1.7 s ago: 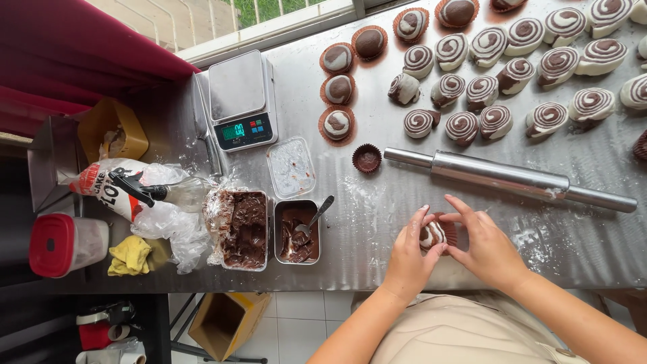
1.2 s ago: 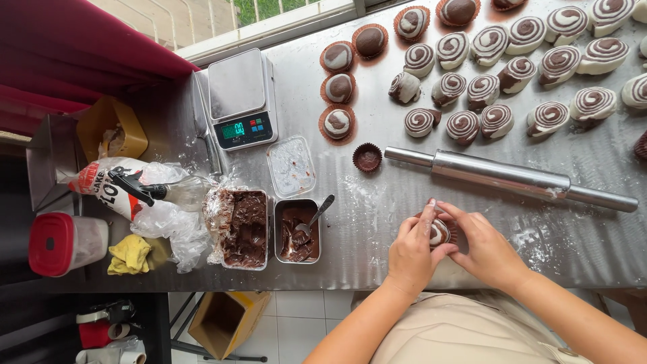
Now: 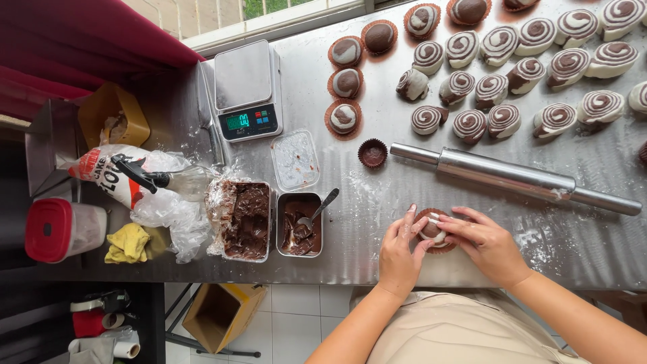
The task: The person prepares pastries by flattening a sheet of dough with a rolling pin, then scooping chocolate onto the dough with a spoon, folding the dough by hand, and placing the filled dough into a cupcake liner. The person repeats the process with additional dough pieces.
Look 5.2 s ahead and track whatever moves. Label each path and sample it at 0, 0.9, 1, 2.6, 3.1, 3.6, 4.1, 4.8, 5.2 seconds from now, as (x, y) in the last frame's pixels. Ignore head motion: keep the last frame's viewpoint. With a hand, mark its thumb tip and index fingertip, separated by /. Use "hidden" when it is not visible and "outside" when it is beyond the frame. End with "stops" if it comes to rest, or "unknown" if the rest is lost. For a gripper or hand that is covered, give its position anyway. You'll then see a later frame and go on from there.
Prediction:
marbled filled dough ball: (433, 230) (453, 222) (474, 207) hidden hidden hidden hidden hidden hidden
brown cupcake liner: (436, 234) (454, 228) (475, 212) hidden hidden hidden hidden hidden hidden
swirled dough piece: (412, 85) (412, 85) (412, 85) (412, 85) (412, 85) (387, 103) (430, 215) (432, 228) (433, 230)
left hand: (432, 243)/(416, 206) (432, 228)/(394, 191) (457, 206)/(413, 175) (414, 205)/(390, 185) (397, 232)/(374, 213) (380, 242)/(359, 219) (395, 242)/(376, 211) (441, 261)/(431, 227) (445, 263)/(436, 232)
right hand: (450, 239)/(441, 222) (471, 216)/(456, 207) (491, 203)/(475, 191) outside (417, 75)/(407, 53) (392, 118)/(383, 93) (439, 228)/(433, 204) (459, 255)/(447, 227) (449, 263)/(441, 225)

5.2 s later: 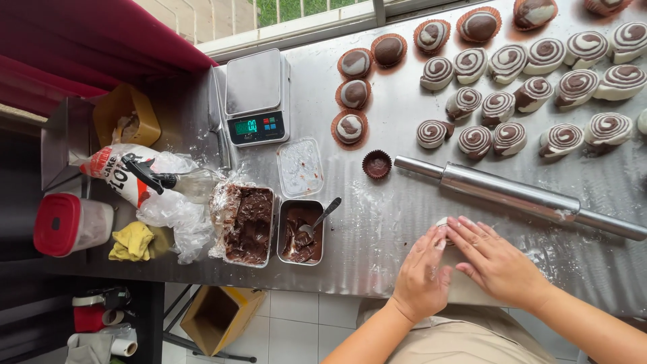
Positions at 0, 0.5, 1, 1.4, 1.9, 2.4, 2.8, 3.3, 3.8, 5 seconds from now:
swirled dough piece: (443, 229) (450, 224) (447, 214) (462, 212) (462, 212) (462, 212) (462, 212) (510, 218) (542, 238) (542, 238)
steel rolling pin: (510, 193) (510, 193) (510, 193) (513, 194) (468, 232) (464, 224) (467, 237) (509, 273) (499, 252) (471, 236)
left hand: (451, 267)/(444, 234) (464, 266)/(443, 219) (461, 270)/(442, 224) (418, 224)/(395, 191) (391, 190)/(379, 164) (395, 193)/(382, 168) (423, 207)/(410, 165) (473, 205)/(474, 172) (421, 210)/(415, 186) (469, 213)/(469, 177)
right hand: (456, 267)/(449, 228) (463, 267)/(457, 218) (454, 270)/(447, 228) (542, 217)/(577, 185) (512, 249)/(524, 213) (531, 213)/(528, 202) (533, 230)/(531, 222) (601, 263)/(602, 261) (579, 244)/(575, 235) (539, 215)/(537, 204)

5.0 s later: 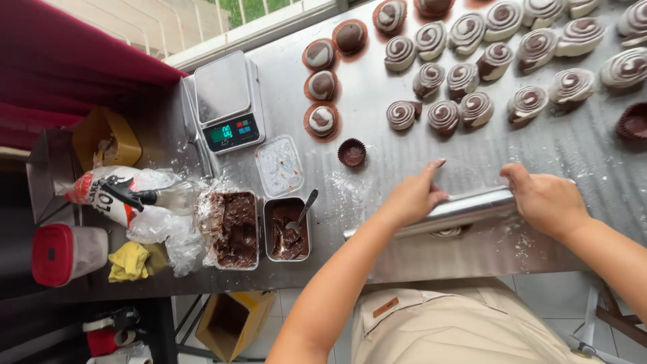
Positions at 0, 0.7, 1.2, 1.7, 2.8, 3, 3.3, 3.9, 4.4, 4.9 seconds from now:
swirled dough piece: (447, 231) (447, 231) (447, 231) (447, 231) (447, 204) (457, 213) (442, 197) (439, 208) stops
steel rolling pin: (453, 213) (479, 240) (453, 214) (450, 204) (487, 257) (508, 259) (517, 253) (445, 192) (456, 235) (436, 198)
left hand: (442, 192)/(438, 156) (405, 189)/(403, 162) (372, 198)/(366, 177) (374, 194)/(366, 167) (430, 198)/(450, 162) (455, 218)/(457, 169) (420, 202)/(401, 168) (370, 174)/(367, 155) (380, 221)/(374, 199) (364, 188)/(356, 166)
right hand: (511, 184)/(508, 173) (553, 212)/(549, 206) (514, 185)/(513, 177) (511, 185)/(505, 178) (557, 234)/(549, 225) (577, 229)/(574, 222) (590, 220)/(583, 214) (505, 166)/(503, 158) (521, 222)/(518, 215) (492, 171)/(488, 162)

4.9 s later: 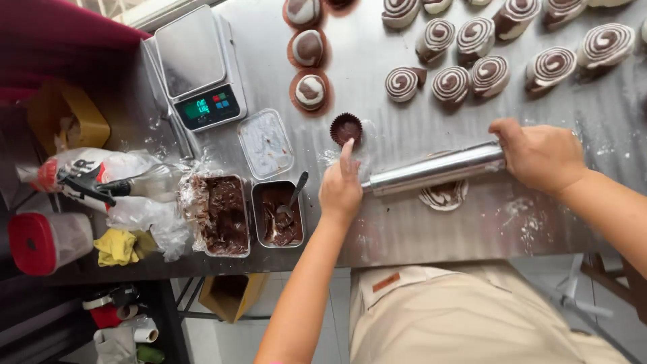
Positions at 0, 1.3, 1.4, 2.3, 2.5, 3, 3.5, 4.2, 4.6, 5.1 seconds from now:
swirled dough piece: (444, 192) (474, 170) (472, 165) (472, 165) (472, 165) (478, 180) (470, 193) (422, 172) stops
steel rolling pin: (438, 170) (509, 247) (502, 235) (480, 185) (477, 181) (482, 254) (488, 246) (447, 186) (435, 164) (453, 198)
left hand: (359, 162)/(349, 139) (451, 206)/(499, 183) (424, 197)/(440, 149) (382, 193)/(387, 164) (377, 183)/(381, 157) (479, 155)/(499, 111) (456, 198)/(438, 143) (357, 190)/(355, 175) (348, 170)/(349, 152) (418, 194)/(400, 144)
right hand: (501, 138)/(496, 128) (587, 209)/(584, 200) (580, 201)/(576, 192) (553, 157)/(553, 148) (548, 148)/(549, 144) (560, 224)/(562, 214) (558, 215)/(560, 206) (510, 146)/(510, 137) (494, 129)/(495, 121) (512, 169)/(510, 162)

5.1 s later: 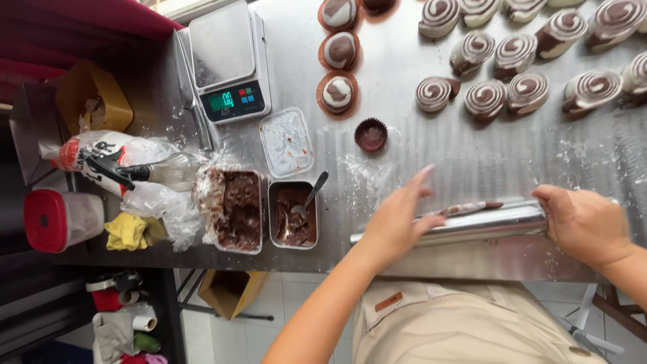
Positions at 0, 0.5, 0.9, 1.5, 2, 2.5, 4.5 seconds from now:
swirled dough piece: (465, 209) (473, 212) (475, 198) (464, 195) stops
steel rolling pin: (475, 224) (476, 248) (485, 221) (488, 217) (490, 214) (492, 152) (537, 101)
left hand: (443, 219)/(429, 167) (458, 189)/(464, 150) (460, 186)/(464, 145) (400, 218)/(394, 202) (396, 198)/(386, 177) (402, 132)/(389, 117) (379, 251)/(364, 227)
right hand: (542, 202)/(540, 194) (562, 223)/(563, 219) (578, 200)/(580, 192) (556, 185)/(551, 174) (563, 186)/(563, 175) (573, 134)/(579, 133) unknown

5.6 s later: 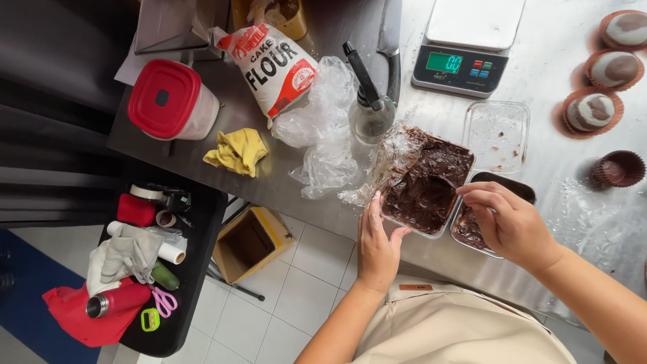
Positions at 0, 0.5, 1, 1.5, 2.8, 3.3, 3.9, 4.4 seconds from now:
metal spoon: (465, 191) (478, 183) (452, 211) (488, 203) outside outside outside (497, 210)
left hand: (408, 228)/(377, 195) (409, 228)/(374, 193) (410, 229)/(374, 193) (412, 231)/(370, 198) outside outside (634, 326)/(601, 266) (480, 261)/(450, 210)
right hand: (474, 203)/(469, 195) (498, 183)/(490, 177) (464, 221)/(453, 213) (518, 198)/(511, 194) outside outside outside (528, 204)/(524, 202)

